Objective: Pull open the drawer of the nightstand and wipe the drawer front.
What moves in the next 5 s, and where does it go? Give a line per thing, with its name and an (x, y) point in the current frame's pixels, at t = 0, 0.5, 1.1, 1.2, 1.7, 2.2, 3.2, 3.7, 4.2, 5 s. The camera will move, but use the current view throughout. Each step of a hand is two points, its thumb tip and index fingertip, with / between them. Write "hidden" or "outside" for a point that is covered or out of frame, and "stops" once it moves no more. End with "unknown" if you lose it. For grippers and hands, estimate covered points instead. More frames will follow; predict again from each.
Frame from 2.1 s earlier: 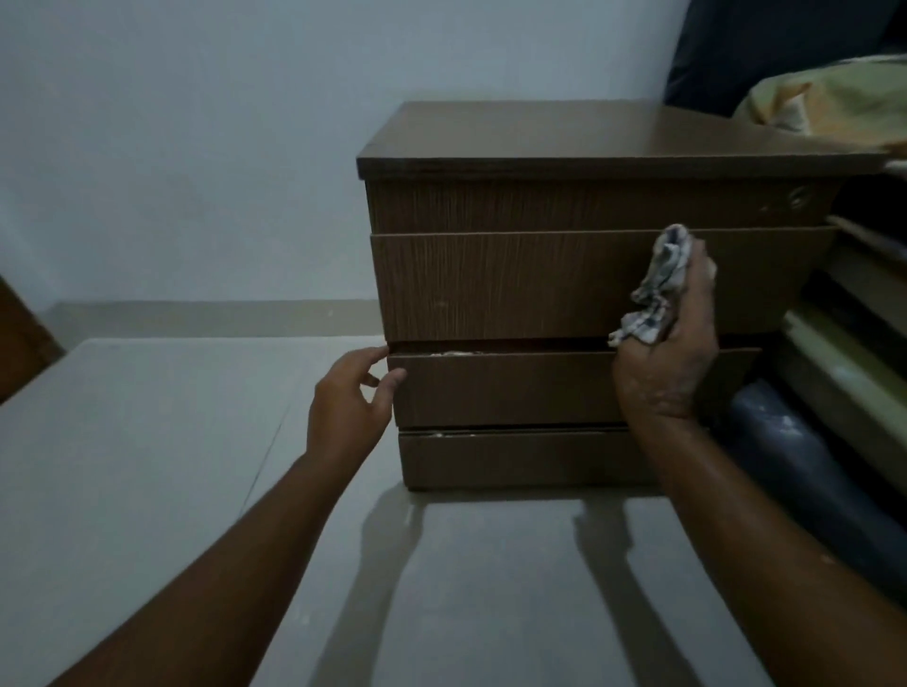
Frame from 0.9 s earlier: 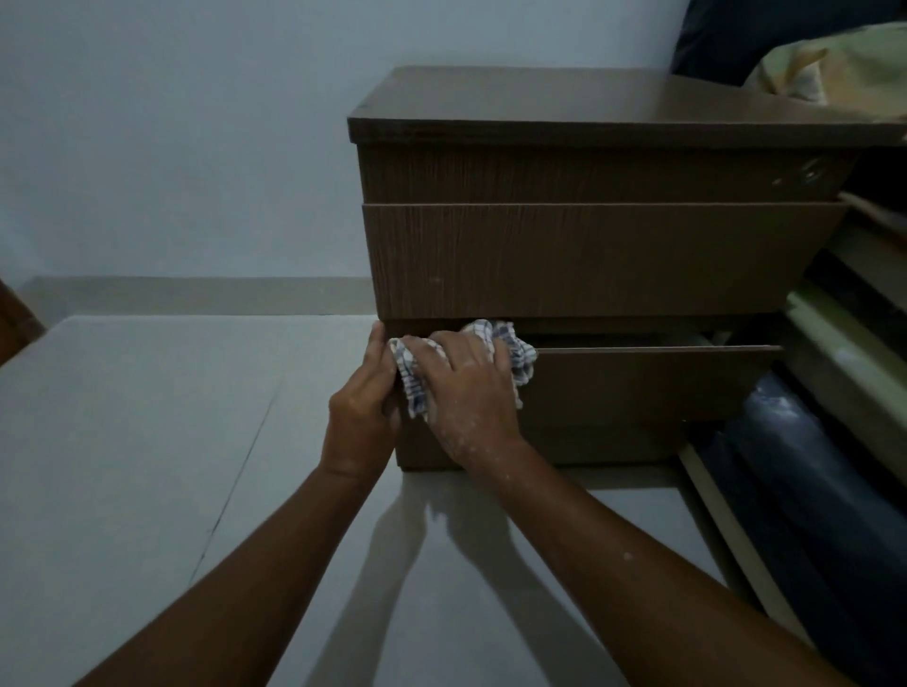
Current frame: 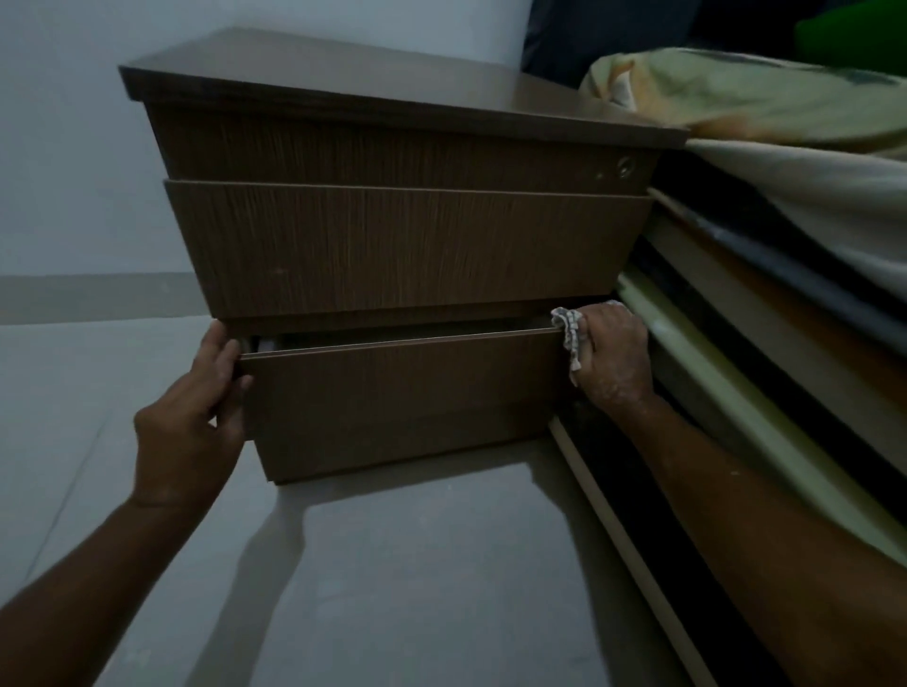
checkered cleaning cloth: (575, 331) (545, 306) (340, 349) (376, 346) (566, 322) (602, 304) (323, 365) (461, 356) (584, 327) (310, 376)
brown wooden drawer: (432, 385) (420, 384) (434, 377) (439, 378) (425, 375) (420, 371) (418, 362) stops
left hand: (238, 387)/(228, 343) (245, 396)/(228, 343) (248, 392)/(230, 340) (250, 394)/(231, 340) (246, 388)/(230, 336) (221, 382)/(190, 336) (231, 372)/(212, 321) (232, 395)/(221, 326) (235, 396)/(235, 328) (231, 388)/(236, 331)
right hand: (575, 320)/(568, 334) (554, 300)/(546, 280) (299, 385)/(293, 329) (335, 383)/(330, 328) (530, 339)/(533, 317) (607, 299)/(617, 279) (297, 398)/(284, 346) (420, 385)/(446, 327) (558, 337)/(605, 302) (270, 412)/(277, 354)

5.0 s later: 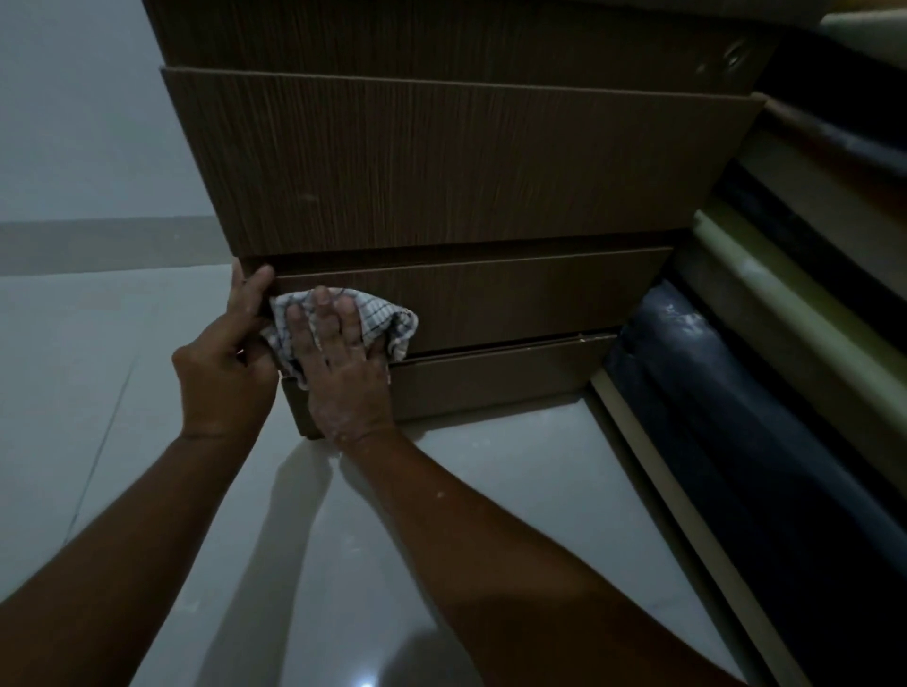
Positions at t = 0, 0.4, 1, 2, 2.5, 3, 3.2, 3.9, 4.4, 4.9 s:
checkered cleaning cloth: (344, 326) (520, 323) (637, 271) (424, 351) (414, 357) (365, 394) (368, 402) (551, 371) (618, 352) (408, 379)
brown wooden drawer: (461, 382) (461, 382) (461, 382) (461, 382) (473, 422) (462, 459) (464, 456) (482, 447) (491, 453) (484, 455)
left hand: (260, 339)/(261, 273) (263, 325)/(260, 265) (252, 328)/(240, 265) (309, 449)/(303, 400) (309, 411)/(294, 388) (302, 435)/(312, 398) (299, 441)/(307, 403) (292, 445)/(290, 403) (292, 439)/(289, 403) (291, 438)/(290, 403)
right hand: (303, 365)/(307, 300) (462, 343)/(549, 299) (607, 287)/(676, 267) (424, 397)/(437, 319) (412, 403)/(421, 322) (339, 442)/(316, 366) (327, 446)/(318, 400) (525, 404)/(523, 378) (617, 379)/(611, 354) (414, 414)/(401, 367)

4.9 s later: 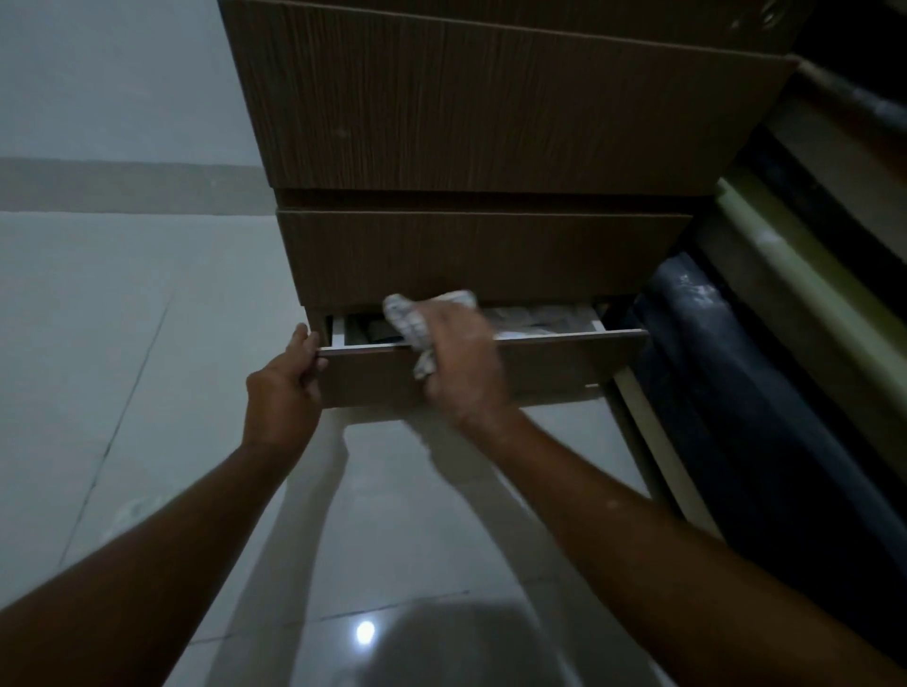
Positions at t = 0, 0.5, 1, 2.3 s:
checkered cleaning cloth: (422, 323) (408, 347) (564, 336) (473, 333)
brown wooden drawer: (482, 370) (479, 366) (479, 369) (457, 336)
left hand: (312, 369)/(312, 337) (311, 371)/(313, 336) (313, 370)/(318, 341) (318, 322)/(308, 317)
right hand: (425, 356)/(417, 311) (380, 402)/(374, 341) (540, 371)/(539, 331) (475, 360)/(476, 315)

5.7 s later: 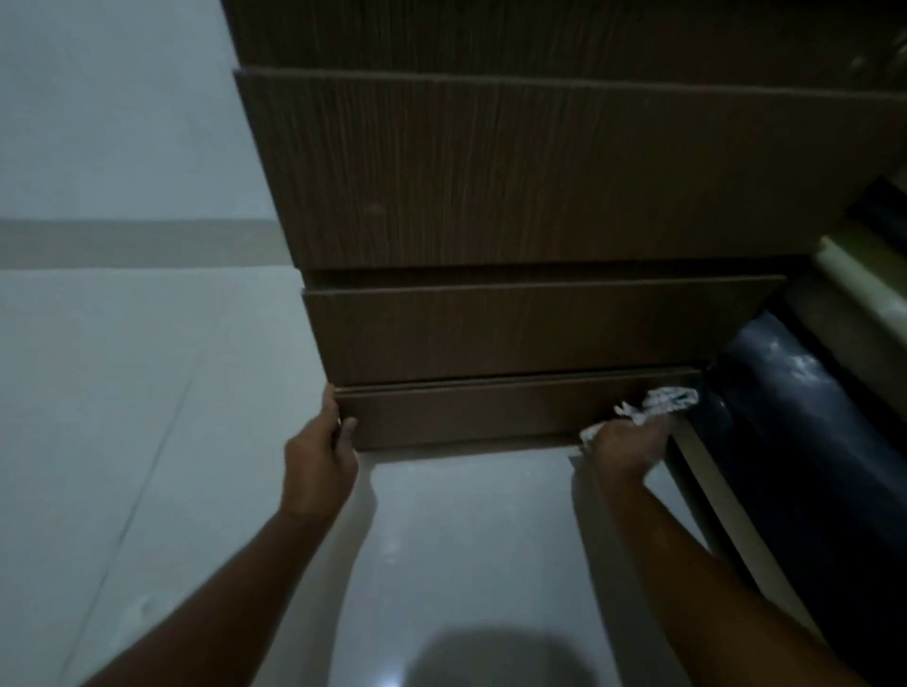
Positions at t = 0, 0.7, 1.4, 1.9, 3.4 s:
checkered cleaning cloth: (649, 408) (364, 189) (530, 211) (760, 226) outside
left hand: (344, 422)/(329, 387) (303, 250)/(273, 175) (295, 269)/(247, 156) (294, 259)/(252, 162) outside
right hand: (616, 418)/(629, 391) (327, 245)/(325, 127) (508, 258)/(491, 173) (715, 271)/(779, 214) outside

